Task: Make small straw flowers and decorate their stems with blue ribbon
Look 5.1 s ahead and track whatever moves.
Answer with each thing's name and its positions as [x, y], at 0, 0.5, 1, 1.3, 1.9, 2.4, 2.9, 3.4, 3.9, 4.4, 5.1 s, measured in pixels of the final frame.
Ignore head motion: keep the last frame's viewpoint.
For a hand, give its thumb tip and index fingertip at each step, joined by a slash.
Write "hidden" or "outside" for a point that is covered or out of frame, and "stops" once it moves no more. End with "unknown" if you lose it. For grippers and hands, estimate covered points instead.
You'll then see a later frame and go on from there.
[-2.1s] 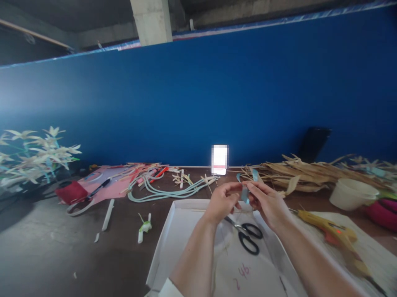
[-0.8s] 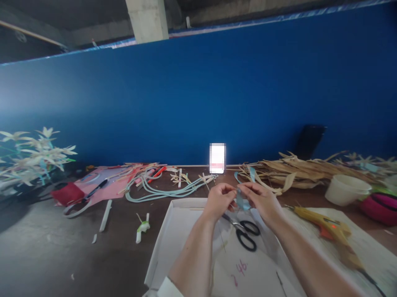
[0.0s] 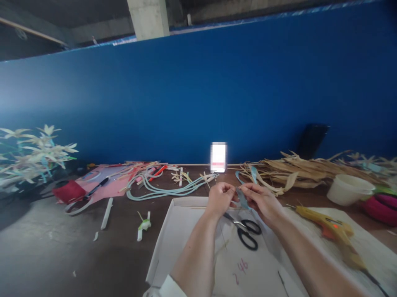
light blue ribbon strip: [243, 200] [248, 199] [247, 193] [245, 193] [236, 190] [233, 190] [228, 186] [229, 186] hidden hidden [238, 187]
black-handled scissors: [243, 229] [243, 229] [243, 229] [243, 229] [243, 229] [242, 227] [275, 218] [258, 202] [249, 198] [252, 201] [253, 201]
left hand: [236, 188]/[235, 191] [247, 191]/[242, 190] [244, 190]/[242, 199] [243, 192]/[240, 199] [233, 187]/[234, 190] [230, 184]/[231, 187] [225, 181]/[226, 183] [226, 181]/[227, 183] unknown
right hand: [242, 187]/[240, 190] [247, 184]/[244, 184] [252, 182]/[251, 183] [254, 182]/[254, 185] [248, 196]/[248, 198] [259, 238]/[249, 225] [269, 221]/[264, 215] [251, 200]/[249, 200] [240, 195]/[239, 194] [244, 202]/[239, 196] [247, 201]/[241, 202]

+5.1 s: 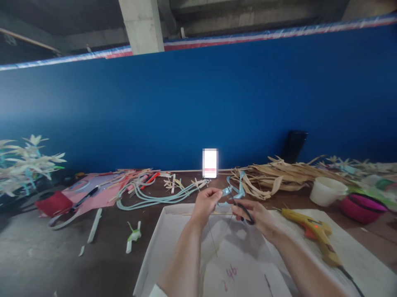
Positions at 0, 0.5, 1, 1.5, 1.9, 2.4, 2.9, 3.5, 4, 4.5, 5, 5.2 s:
light blue ribbon strip: [226, 193] [226, 195] [221, 204] [222, 204] [228, 192] [226, 204] [227, 204] [226, 200] [226, 198] [228, 199] [230, 199] [225, 195]
black-handled scissors: [239, 206] [239, 207] [238, 209] [237, 209] [239, 209] [240, 214] [240, 212] [239, 210] [241, 209] [238, 211] [253, 203] [248, 210]
left hand: [222, 191]/[222, 195] [222, 191]/[222, 196] [222, 191]/[222, 195] [222, 191]/[221, 194] [223, 191]/[222, 187] [224, 194]/[229, 194] [225, 196]/[223, 199] [226, 194]/[224, 200] [223, 194]/[223, 201] [226, 199]/[225, 205] [224, 200]/[223, 205] [222, 195]/[223, 200]
right hand: [234, 206]/[229, 207] [234, 206]/[229, 206] [230, 208]/[227, 207] [229, 209]/[227, 208] [231, 208]/[228, 208] [239, 214]/[230, 218] [238, 214]/[230, 214] [241, 210]/[232, 212] [241, 205]/[233, 214] [238, 210]/[230, 215] [252, 198]/[244, 201] [240, 210]/[237, 215]

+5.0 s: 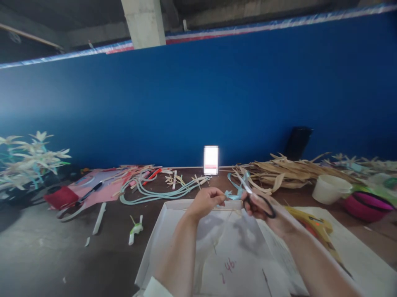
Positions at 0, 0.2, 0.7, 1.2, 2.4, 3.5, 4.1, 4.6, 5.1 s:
black-handled scissors: [252, 200] [247, 207] [243, 210] [242, 211] [242, 207] [240, 208] [240, 209] [245, 204] hidden
left hand: [224, 196]/[223, 201] [222, 191]/[222, 196] [227, 196]/[226, 199] [228, 199]/[226, 201] [229, 198]/[228, 186] [228, 192]/[226, 194] [230, 195]/[228, 197] [227, 192]/[226, 193] [223, 189]/[224, 186]
right hand: [252, 194]/[244, 198] [240, 206]/[237, 211] [238, 212]/[235, 216] [236, 212]/[237, 219] [236, 209]/[236, 215] [238, 210]/[235, 213] [234, 209]/[239, 217] [235, 204]/[235, 201] unknown

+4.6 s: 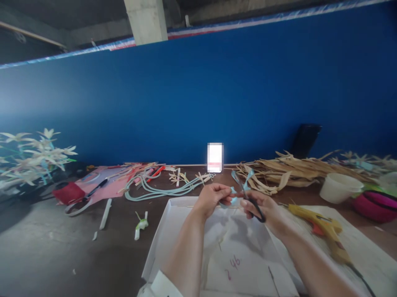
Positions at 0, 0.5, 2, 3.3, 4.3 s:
light blue ribbon strip: [233, 197] [230, 192] [242, 194] [224, 189] [242, 200]
black-handled scissors: [251, 202] hidden [241, 217] [260, 205] hidden
left hand: [232, 190]/[231, 191] [228, 186]/[229, 184] [239, 193]/[240, 191] [223, 181]/[225, 178] [244, 201]/[245, 188]

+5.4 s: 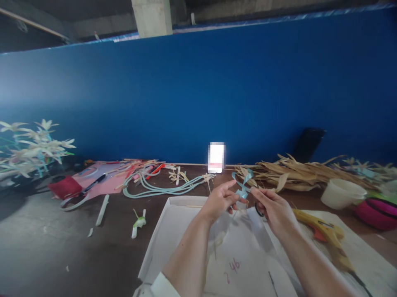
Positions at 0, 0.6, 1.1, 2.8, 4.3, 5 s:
light blue ribbon strip: [243, 194] [242, 195] [237, 192] [235, 191] [240, 188] [238, 188]
small straw flower on a thin stem: [208, 184] [208, 184] [208, 184] [208, 184] [210, 183] [215, 178]
left hand: [241, 195]/[235, 180] [241, 194]/[236, 180] [233, 188]/[231, 177] [232, 189]/[229, 176] [210, 189]/[208, 192] [215, 181]/[216, 185]
right hand: [253, 190]/[254, 194] [254, 191]/[251, 183] [244, 198]/[243, 200] [265, 253]/[259, 241] [245, 181]/[246, 180] [239, 184]/[240, 182]

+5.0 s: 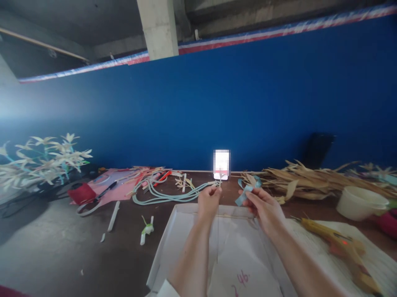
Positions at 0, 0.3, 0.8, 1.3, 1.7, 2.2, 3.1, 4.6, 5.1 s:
small straw flower on a thin stem: [220, 186] [228, 183] [232, 183] [243, 193] [245, 194] [240, 189] [243, 191] [246, 193] [246, 193]
left hand: [220, 188]/[221, 192] [228, 187]/[230, 190] [232, 188]/[235, 188] [243, 197]/[244, 201] [244, 198]/[245, 202] [240, 194]/[241, 198] [244, 197]/[245, 201] [248, 199]/[247, 203] [248, 199]/[247, 203]

